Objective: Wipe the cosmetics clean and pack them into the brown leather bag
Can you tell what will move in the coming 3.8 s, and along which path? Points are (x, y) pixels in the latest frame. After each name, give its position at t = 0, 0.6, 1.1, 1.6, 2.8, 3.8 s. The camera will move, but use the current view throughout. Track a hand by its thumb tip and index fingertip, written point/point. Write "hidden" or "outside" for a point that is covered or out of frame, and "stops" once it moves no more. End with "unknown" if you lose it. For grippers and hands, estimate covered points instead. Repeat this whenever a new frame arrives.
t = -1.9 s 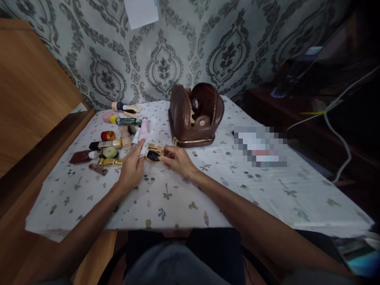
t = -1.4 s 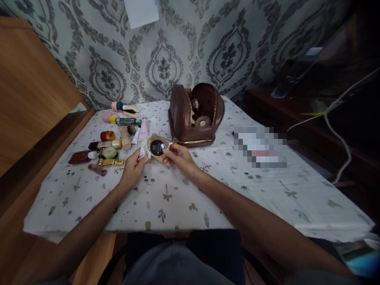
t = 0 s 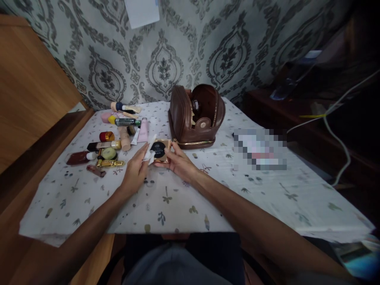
white wipe: (149, 153) (168, 161) (148, 151) (149, 150) (156, 147) (160, 162)
square gold compact with round black center: (160, 150) (161, 145) (162, 148) (162, 146) (174, 139) hidden
left hand: (148, 158)/(151, 143) (158, 169)/(172, 163) (146, 158)/(150, 141) (150, 159)/(149, 141) (156, 151)/(160, 148) (158, 161)/(159, 156)
right hand: (163, 148)/(164, 144) (174, 139)/(157, 144) (166, 144)/(166, 140) (163, 149)/(168, 141) (173, 134)/(182, 143) (199, 104)/(197, 101)

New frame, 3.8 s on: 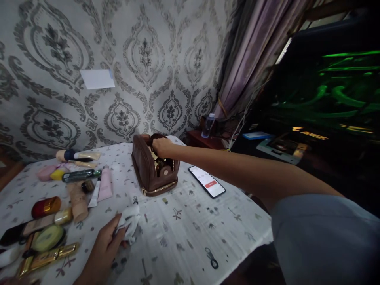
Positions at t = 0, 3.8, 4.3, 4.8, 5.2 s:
right hand: (158, 152)/(156, 148) (158, 162)/(155, 163) (159, 163)/(155, 165) (158, 160)/(159, 163) (175, 186)/(162, 182)

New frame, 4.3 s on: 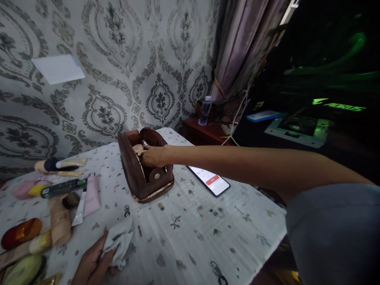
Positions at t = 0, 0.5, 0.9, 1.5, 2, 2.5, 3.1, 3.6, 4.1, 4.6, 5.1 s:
white wipe: (120, 240) (120, 241) (117, 249) (99, 245) (74, 237) (21, 255) outside outside (55, 268) (78, 267) (84, 262)
beige glass foundation bottle: (14, 255) (14, 255) (14, 255) (14, 255) (14, 255) (14, 255) outside (97, 273) (105, 252) (98, 283) outside
black square bottle cap: hidden outside outside outside outside outside outside (69, 275) (73, 268) (77, 260) (77, 260)
left hand: (112, 247)/(113, 232) (114, 246)/(118, 232) (116, 246)/(116, 254) (100, 243)/(96, 255) (65, 244)/(72, 239) outside outside outside/(66, 274) (61, 259)/(69, 253) outside/(94, 261) (72, 277)/(97, 283)
right hand: (149, 163)/(146, 166) (144, 163)/(146, 166) (167, 192)/(151, 188) (120, 234)/(116, 230) (90, 283)/(93, 275) (95, 282)/(94, 277) (103, 275)/(92, 279) outside/(94, 251) (94, 279)/(105, 259) outside/(86, 279) outside

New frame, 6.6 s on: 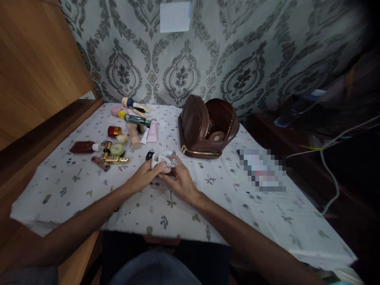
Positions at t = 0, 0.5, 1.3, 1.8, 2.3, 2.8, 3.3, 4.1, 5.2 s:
white wipe: (161, 162) (163, 159) (162, 159) (164, 160) (163, 163) (163, 163) (165, 167) (161, 162) (141, 152)
beige glass foundation bottle: (169, 165) (170, 163) (169, 158) (170, 156) (171, 157) (173, 153) (170, 158) (173, 153) (172, 161)
left hand: (166, 161)/(169, 164) (163, 161)/(170, 170) (161, 163)/(167, 149) (162, 164)/(167, 149) (167, 170)/(171, 149) (165, 171)/(169, 154) (170, 179)/(172, 151) (164, 167)/(167, 150) (153, 151)/(152, 146)
right hand: (159, 172)/(162, 167) (159, 169)/(168, 162) (164, 165)/(166, 160) (167, 163)/(169, 155) (167, 164)/(175, 159) (172, 158)/(172, 153) (169, 164)/(170, 158) (174, 158)/(172, 154) (171, 155)/(168, 158)

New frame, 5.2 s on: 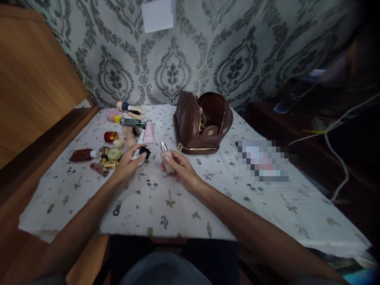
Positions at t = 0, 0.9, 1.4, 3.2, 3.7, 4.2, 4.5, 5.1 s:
white wipe: (137, 155) (143, 159) (137, 146) (182, 184) (168, 157) (170, 162) (177, 152) (179, 169)
beige glass foundation bottle: (167, 161) (166, 167) (163, 165) (174, 157) (175, 163) (183, 154) (196, 144) (215, 116)
black square bottle cap: (145, 153) (154, 160) (154, 150) (170, 142) (170, 142) (183, 136) (203, 126) (222, 104)
left hand: (148, 153)/(147, 147) (155, 162)/(152, 155) (142, 146)/(142, 138) (174, 186)/(190, 175) (167, 162)/(172, 142) (176, 156)/(176, 153) (184, 149)/(188, 150) (180, 165)/(182, 164)
right hand: (164, 155)/(163, 158) (157, 168)/(159, 170) (163, 157)/(158, 160) (172, 148)/(164, 156) (174, 147)/(171, 152) (182, 143)/(183, 143) (194, 145)/(191, 129) (214, 119)/(217, 107)

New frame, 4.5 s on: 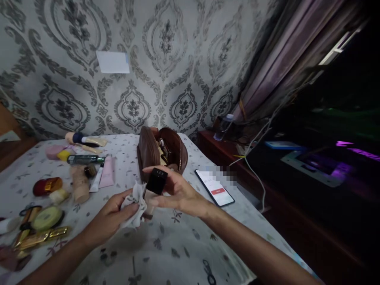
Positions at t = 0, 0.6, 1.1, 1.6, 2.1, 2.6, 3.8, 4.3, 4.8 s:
white wipe: (134, 206) (142, 217) (144, 218) (143, 215) (143, 217) (143, 217) outside (4, 216) (71, 215)
beige glass foundation bottle: (151, 202) (172, 153) (172, 156) hidden hidden hidden hidden hidden hidden
black square bottle cap: (157, 180) (176, 144) (176, 151) (176, 149) (173, 151) hidden hidden hidden hidden
dark red bottle with white cap: (6, 226) (6, 226) (6, 226) (6, 226) (6, 226) (6, 226) (6, 226) outside (87, 215)
left hand: (141, 203)/(148, 197) (142, 213)/(146, 207) (141, 212)/(146, 206) (143, 210)/(150, 206) (142, 210)/(148, 206) (142, 210)/(147, 206) outside outside (98, 211)/(101, 191)
right hand: (148, 207)/(147, 181) (171, 156)/(172, 144) (173, 160)/(174, 151) (179, 154)/(171, 149) (177, 154)/(171, 150) (174, 152)/(169, 149) (107, 214)/(126, 229) (108, 216)/(119, 235) (88, 260)/(97, 207)

